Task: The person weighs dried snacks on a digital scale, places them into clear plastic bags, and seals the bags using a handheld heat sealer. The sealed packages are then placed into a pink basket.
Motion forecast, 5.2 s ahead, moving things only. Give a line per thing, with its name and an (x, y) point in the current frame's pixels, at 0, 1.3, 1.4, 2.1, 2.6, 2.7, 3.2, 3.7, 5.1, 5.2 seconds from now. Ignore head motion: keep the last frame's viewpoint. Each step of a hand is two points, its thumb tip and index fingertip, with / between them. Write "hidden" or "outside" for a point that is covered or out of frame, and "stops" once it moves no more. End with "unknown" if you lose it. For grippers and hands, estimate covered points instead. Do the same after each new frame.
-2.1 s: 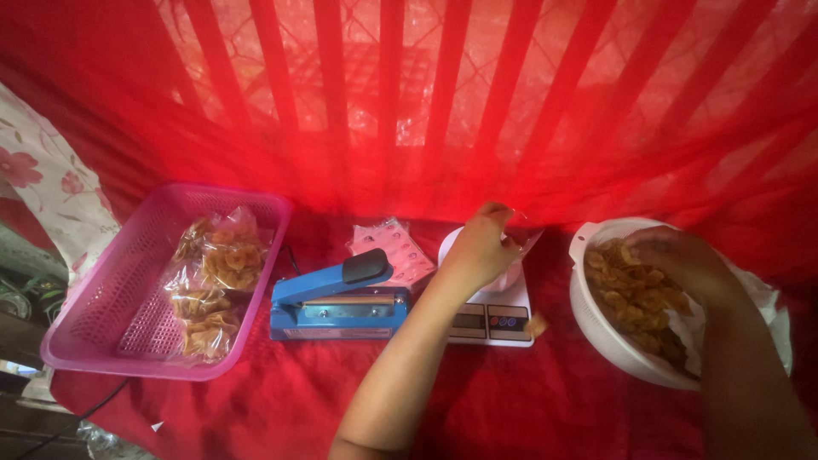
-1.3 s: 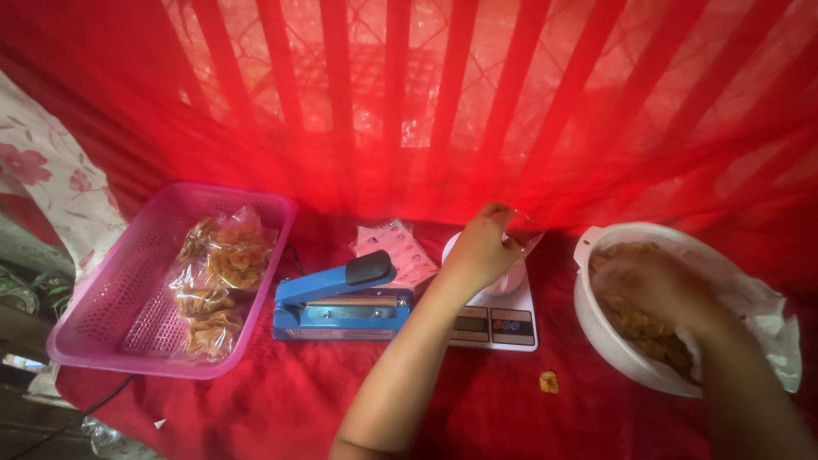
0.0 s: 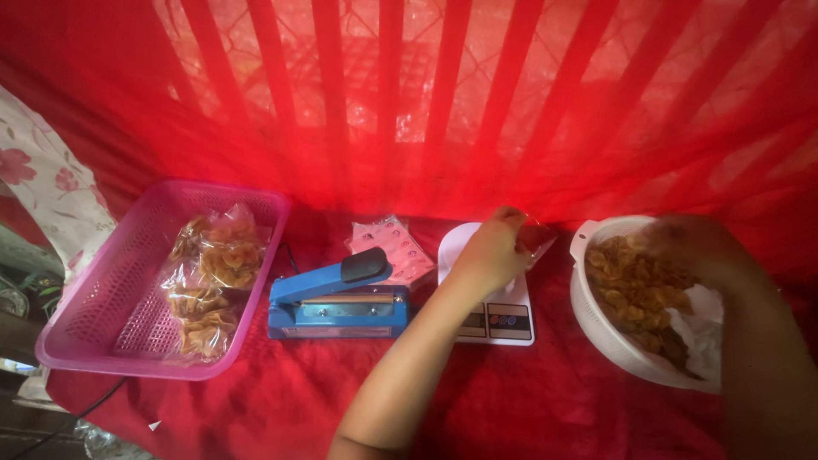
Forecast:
pinch of dried chips: hidden (674, 256) (662, 251) (558, 248) hidden hidden hidden hidden hidden hidden
left hand: (523, 257)/(525, 223) (530, 254)/(531, 217) (533, 258)/(535, 224) (550, 267)/(547, 234) (543, 261)/(543, 226) (537, 256)/(535, 230) (532, 251)/(532, 218) (534, 251)/(535, 220) (528, 250)/(530, 222) (532, 249)/(535, 215)
right hand: (647, 245)/(647, 242) (673, 257)/(673, 251) (664, 256)/(667, 249) (563, 245)/(558, 235) (568, 228)/(565, 218) (609, 214)/(605, 204) (653, 280)/(647, 277) (661, 273)/(653, 257) (628, 258)/(629, 253) (626, 278)/(625, 273)

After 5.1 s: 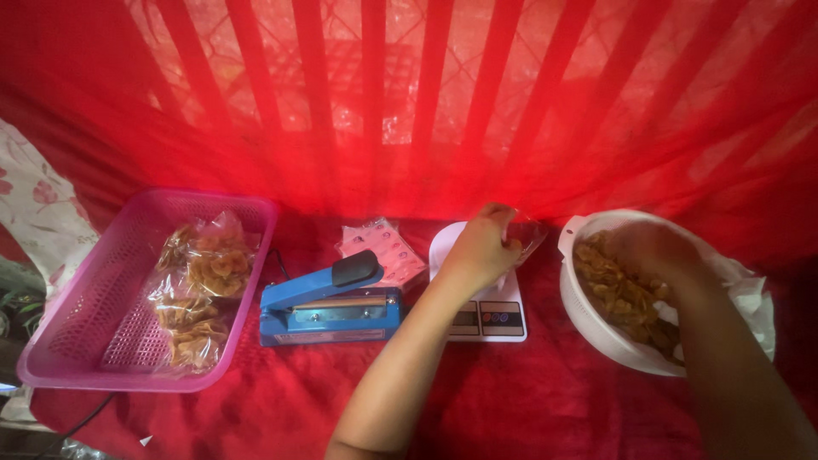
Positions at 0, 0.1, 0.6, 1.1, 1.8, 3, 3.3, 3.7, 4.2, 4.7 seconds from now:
white paper towel: (716, 313) (716, 313) (716, 313) (716, 313) (697, 310) (650, 265) (637, 261) (657, 268) (661, 268) (657, 262)
left hand: (510, 246)/(511, 218) (514, 245)/(516, 211) (517, 252)/(520, 223) (524, 253)/(529, 224) (508, 245)/(510, 216) stops
right hand: (606, 249)/(608, 245) (606, 269)/(604, 264) (615, 254)/(611, 254) (597, 228)/(592, 231) (705, 286)/(685, 280) (623, 294)/(603, 277) (643, 259)/(630, 240) (645, 252)/(637, 236) (642, 246)/(639, 233) (641, 243)/(633, 233)

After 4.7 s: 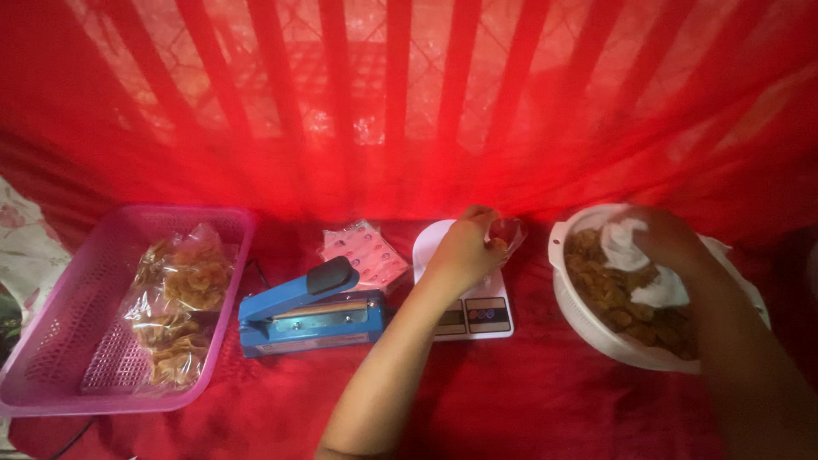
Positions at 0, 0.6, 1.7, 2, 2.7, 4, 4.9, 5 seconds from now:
white paper towel: (635, 256) (651, 266) (656, 267) (650, 277) (704, 298) (641, 260) (643, 291) (639, 287)
right hand: (624, 235)/(616, 225) (628, 242)/(613, 225) (625, 220)/(627, 220) (617, 245)/(627, 230) (687, 300)/(701, 264) (626, 273)/(619, 240) (640, 306)/(632, 270) (628, 327)/(619, 290)

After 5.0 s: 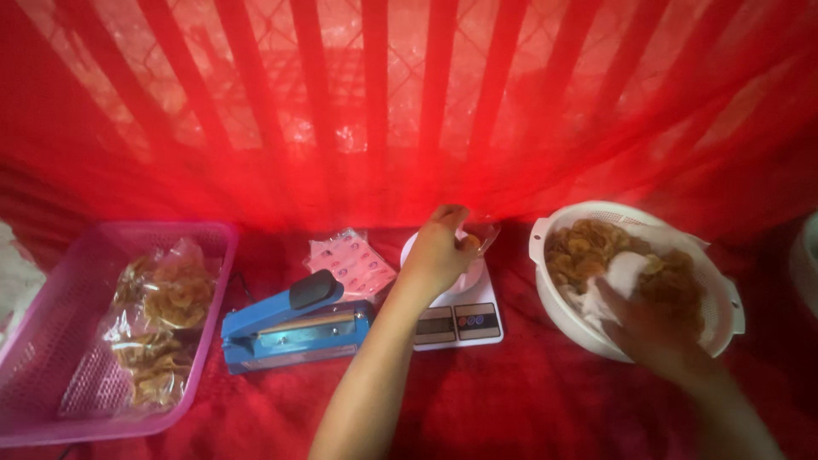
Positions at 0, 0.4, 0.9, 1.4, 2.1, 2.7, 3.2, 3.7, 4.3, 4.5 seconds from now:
clear plastic bag: (477, 238) (481, 236) (480, 242) (482, 241) (484, 240) (482, 246) (479, 243) (481, 243) (483, 243) (463, 254)
white paper towel: (613, 284) (589, 246) (629, 274) (601, 221) (604, 228) stops
left hand: (467, 241)/(464, 216) (473, 246)/(471, 225) (475, 247)/(470, 219) (477, 247)/(475, 222) (479, 248)/(476, 223) (483, 256)/(479, 235) (474, 248)/(464, 232) (477, 247)/(473, 225) (487, 255)/(476, 243) (457, 237)/(453, 214)
right hand: (609, 324)/(598, 287) (604, 240)/(605, 216) (637, 274)/(646, 242) (602, 221)/(597, 202) (599, 284)/(596, 270) (502, 232)/(493, 216) (581, 251)/(586, 248) (572, 256)/(568, 250) (496, 232)/(486, 217) (483, 261)/(481, 254)

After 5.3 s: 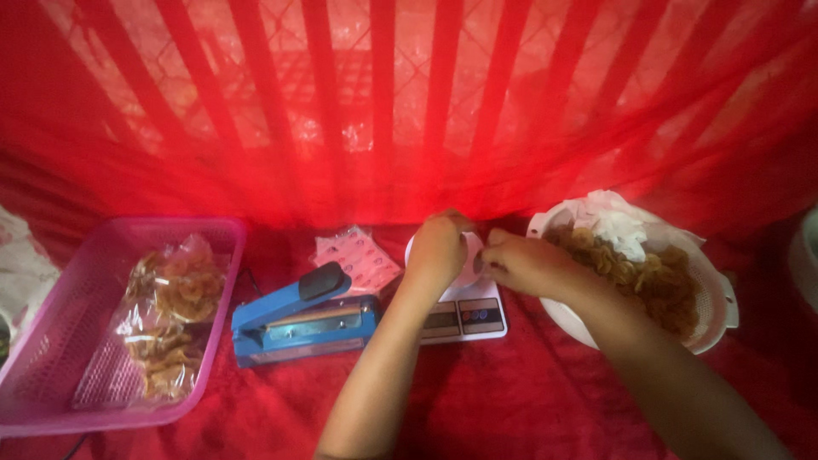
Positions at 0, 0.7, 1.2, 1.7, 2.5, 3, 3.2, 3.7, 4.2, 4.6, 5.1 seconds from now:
clear plastic bag: (470, 256) (481, 240) (483, 235) (485, 240) (469, 233) (460, 256) (452, 250) stops
left hand: (456, 238)/(473, 231) (464, 223)/(472, 199) (467, 221)/(475, 197) (472, 226)/(480, 203) (454, 226)/(458, 212) (448, 259)/(455, 253) (419, 232)/(428, 223) (422, 223)/(425, 211) (433, 267)/(451, 251) (456, 269)/(460, 247) (439, 267)/(437, 248)
right hand: (489, 275)/(487, 269) (579, 268)/(582, 264) (570, 279)/(576, 269) (545, 216)/(539, 202) (479, 216)/(483, 222) (485, 260)/(484, 250) (519, 253)/(522, 244) (599, 251)/(588, 249) (560, 279)/(556, 265) (564, 259)/(564, 257) (468, 269)/(470, 258)

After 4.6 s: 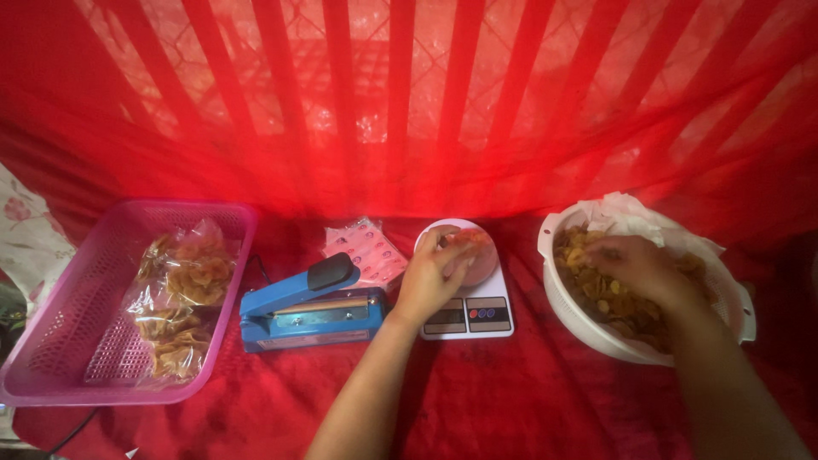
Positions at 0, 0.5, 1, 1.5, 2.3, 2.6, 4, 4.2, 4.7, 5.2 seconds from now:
clear plastic bag: (470, 249) (465, 250) (462, 250) (459, 245) (456, 245) (456, 245) (453, 244) (458, 250) (458, 253) (450, 240)
left hand: (469, 264)/(474, 243) (451, 261)/(450, 243) (453, 258)/(458, 245) (446, 235)/(450, 224) (436, 249)/(450, 244) (432, 242)/(439, 234) (440, 240)/(447, 223) (445, 246)/(449, 240) (456, 256)/(459, 239) (450, 237)/(446, 225)
right hand: (582, 257)/(581, 255) (481, 264)/(484, 254) (481, 251)/(485, 245) (481, 232)/(473, 222) (590, 262)/(584, 254) (601, 311)/(603, 284) (464, 256)/(473, 251) (469, 262)/(480, 254) (465, 257)/(471, 247) (470, 241)/(464, 223)

